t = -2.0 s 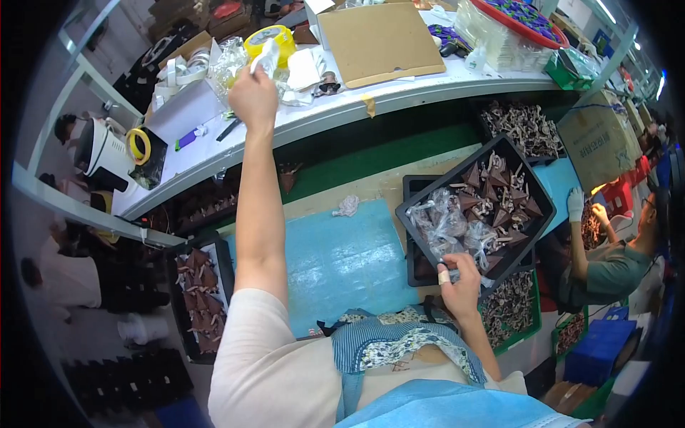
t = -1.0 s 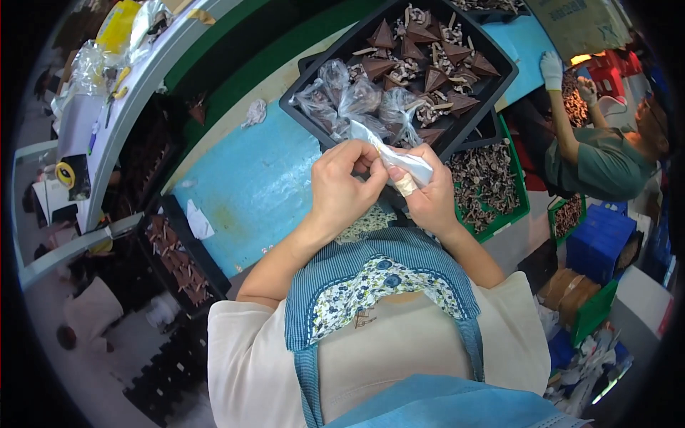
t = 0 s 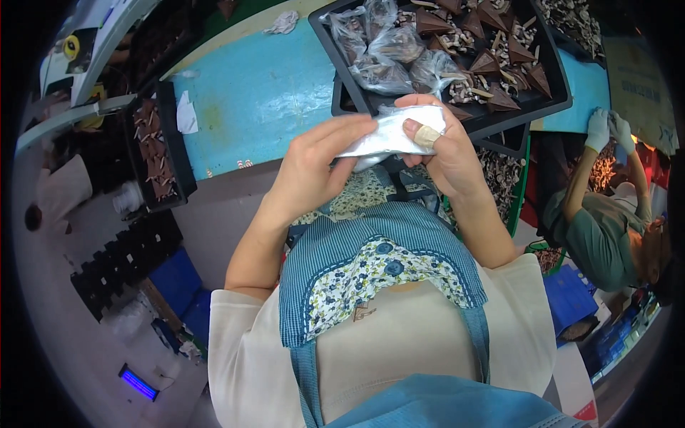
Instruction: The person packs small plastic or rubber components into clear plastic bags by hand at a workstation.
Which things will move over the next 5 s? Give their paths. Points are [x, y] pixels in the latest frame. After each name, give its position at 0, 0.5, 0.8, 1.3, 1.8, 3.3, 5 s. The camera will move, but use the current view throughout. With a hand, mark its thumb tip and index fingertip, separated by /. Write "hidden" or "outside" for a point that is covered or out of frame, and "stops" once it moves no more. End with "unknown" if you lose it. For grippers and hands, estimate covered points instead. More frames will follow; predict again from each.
bundle of clear plastic bags: [387, 134] [364, 123] [360, 131] [337, 129] [299, 135] [284, 179] [309, 125]
left hand: [355, 148]/[365, 122] [325, 143]/[335, 130] [299, 142]/[296, 105] [281, 94]/[310, 96] [287, 132]/[309, 100] [274, 183]/[291, 160] [277, 126]/[303, 92]
right hand: [411, 118]/[403, 103] [374, 137]/[373, 111] [353, 140]/[351, 120] [370, 155]/[375, 126] [315, 210]/[323, 166] [302, 201]/[301, 193] [388, 193]/[422, 167]

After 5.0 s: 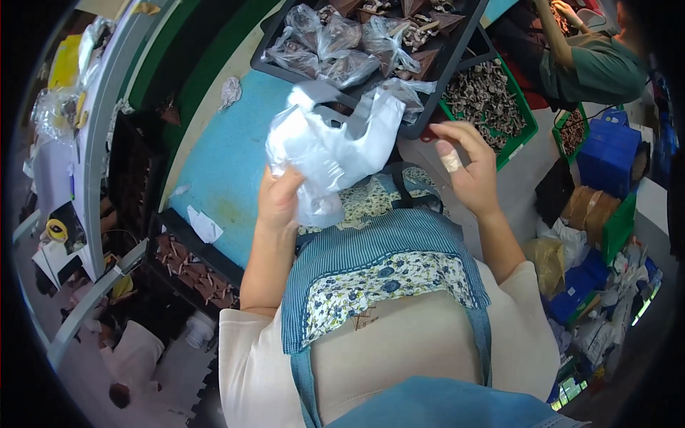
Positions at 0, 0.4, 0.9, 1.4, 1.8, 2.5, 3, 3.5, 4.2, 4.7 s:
bundle of clear plastic bags: [326, 148] [343, 150] [351, 113] [380, 107] [347, 90] [299, 93] [267, 142] [304, 146] [310, 96] [261, 32]
black plastic tray of brown figurines: [364, 43] [364, 43] [364, 43] [364, 43] [364, 43] [364, 43] [372, 17] [360, 11] [368, 15] [362, 3]
left hand: [300, 166]/[300, 127] [330, 166]/[322, 141] [345, 99]/[339, 113] [341, 78]/[338, 103] [331, 83]/[323, 98] [273, 116]/[292, 99] [255, 148]/[255, 145] [296, 145]/[290, 145] [304, 72]/[304, 73] [263, 25]/[258, 29]
right hand: [429, 159]/[439, 119] [371, 120]/[362, 106] [345, 97]/[329, 98] [347, 87]/[333, 95] [346, 80]/[323, 79] [318, 170]/[296, 147] [368, 120]/[351, 92] [318, 100]/[313, 73] [434, 75]/[443, 52] [372, 77]/[396, 65]

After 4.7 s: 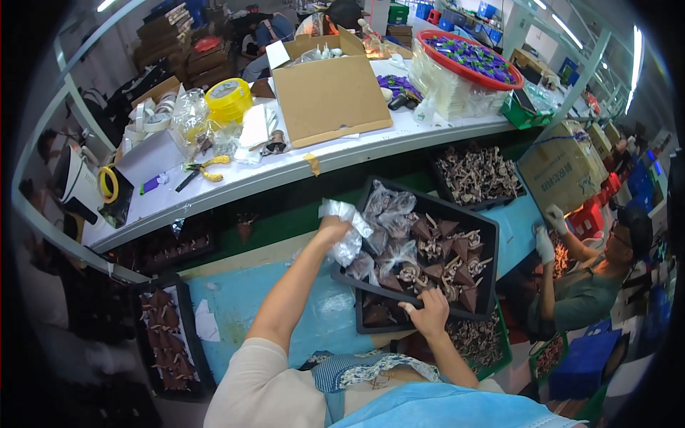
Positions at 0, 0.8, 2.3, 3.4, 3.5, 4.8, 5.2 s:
bundle of clear plastic bags: [345, 230] [331, 292] [358, 302] [369, 303] stops
clear plastic bag: hidden hidden hidden [390, 297] [388, 296] [388, 310] [356, 284]
left hand: [350, 226]/[343, 225] [325, 276]/[324, 276] [330, 285]/[335, 285] [348, 298]/[353, 293] [365, 313]/[375, 315] [378, 299]/[376, 298] [339, 266]/[345, 275]
right hand: [403, 306]/[422, 304] [381, 280]/[398, 282] [371, 319]/[371, 302] [414, 294]/[416, 300] [413, 293]/[414, 298] [405, 298]/[412, 287] [384, 261]/[375, 250]

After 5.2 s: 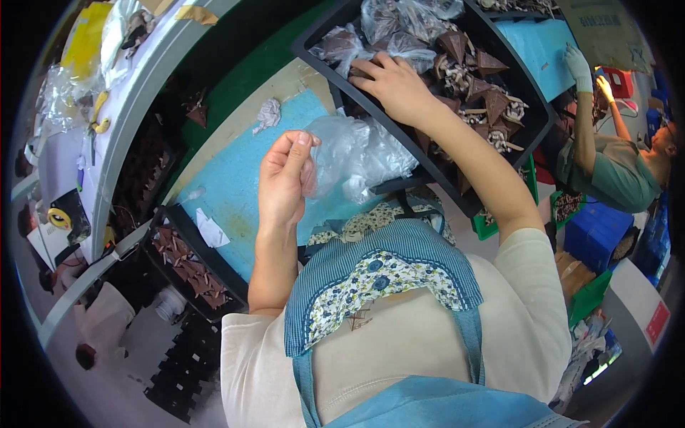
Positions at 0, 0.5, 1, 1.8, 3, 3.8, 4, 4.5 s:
clear plastic bag: [334, 152] [340, 134] [409, 157] [427, 98] [407, 87] [408, 78] [423, 87] [443, 119]
brown cone-shaped figurine: [366, 75] [464, 79] [427, 188] [431, 104] [417, 95] [417, 90] [431, 96] [442, 126]
left hand: [300, 134]/[314, 142] [303, 111]/[324, 115] [411, 178]/[427, 179] [410, 124]/[419, 117] [393, 95]/[395, 84] [359, 62]/[366, 73] [366, 61]/[377, 63] [449, 96]/[443, 107]
right hand: [377, 93]/[359, 81] [489, 72]/[433, 51] [432, 152]/[406, 144] [457, 89]/[437, 89] [430, 71]/[426, 74] [469, 82]/[477, 66] [493, 79]/[492, 58] [457, 106]/[453, 77]

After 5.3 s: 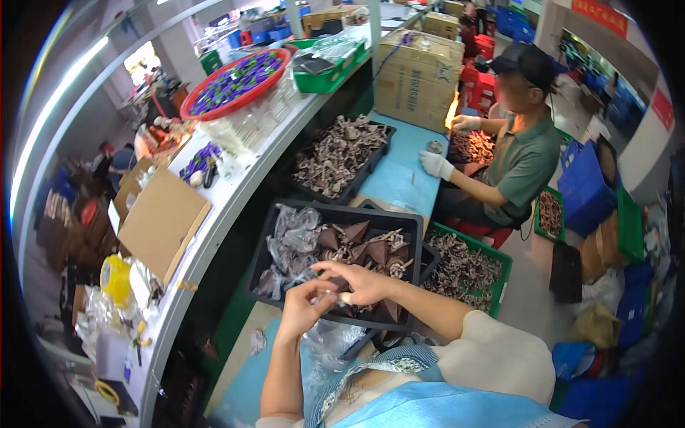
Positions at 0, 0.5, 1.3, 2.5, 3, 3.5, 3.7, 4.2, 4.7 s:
clear plastic bag: [335, 287] [326, 308] [279, 292] stops
brown cone-shaped figurine: [337, 285] [314, 287] [283, 290] stops
clear plastic bag: hidden hidden hidden [340, 335] [337, 344] [328, 348] [331, 352] [328, 349] [324, 335]
left hand: [336, 300]/[336, 293] [322, 313]/[318, 311] [279, 322]/[276, 322] [316, 341]/[313, 337] [329, 344]/[326, 336] [325, 348]/[326, 345] [325, 348]/[326, 347] [322, 342]/[319, 348] [298, 341]/[293, 336]
right hand: [343, 299]/[315, 269] [328, 304]/[329, 303] [321, 306]/[319, 298] [347, 332]/[352, 325] [339, 333]/[335, 338] [333, 356]/[327, 341] [335, 353]/[331, 337] [335, 344]/[331, 337] [337, 313]/[336, 310]

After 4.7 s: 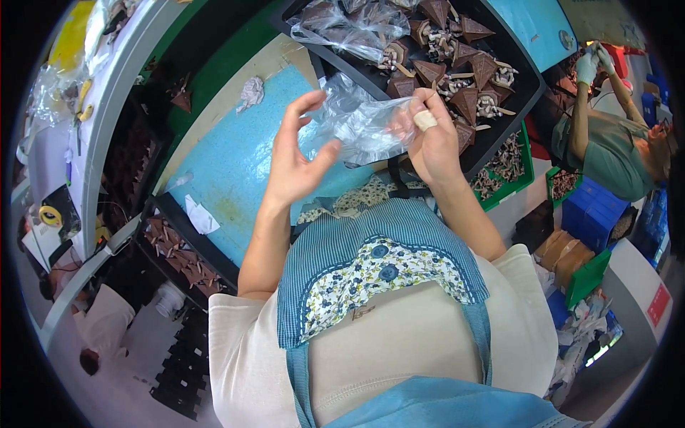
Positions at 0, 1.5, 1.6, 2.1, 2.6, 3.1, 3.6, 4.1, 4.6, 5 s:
clear plastic bag: [375, 128] [355, 110] [354, 118] [357, 138] [338, 141] [437, 83] [432, 74] [454, 77] [448, 103] [429, 86]
brown cone-shaped figurine: [393, 56] [411, 97] [380, 118] [366, 132] [325, 138] [426, 85] [417, 74] [444, 76] [453, 109] [437, 84]
left hand: [330, 121]/[327, 109] [335, 86]/[337, 75] [351, 101]/[347, 78] [360, 154]/[364, 118] [314, 152]/[309, 121] [377, 98]/[391, 54] [382, 75]/[378, 86] [429, 93]/[432, 56] [442, 97]/[435, 115] [425, 89]/[429, 91]
right hand: [414, 110]/[413, 104] [438, 106]/[431, 82] [387, 129]/[385, 112] [359, 139]/[370, 112] [358, 139]/[361, 131] [515, 84]/[500, 85] [480, 70]/[479, 61] [506, 75]/[514, 50] [462, 89]/[458, 64] [448, 111]/[450, 100]

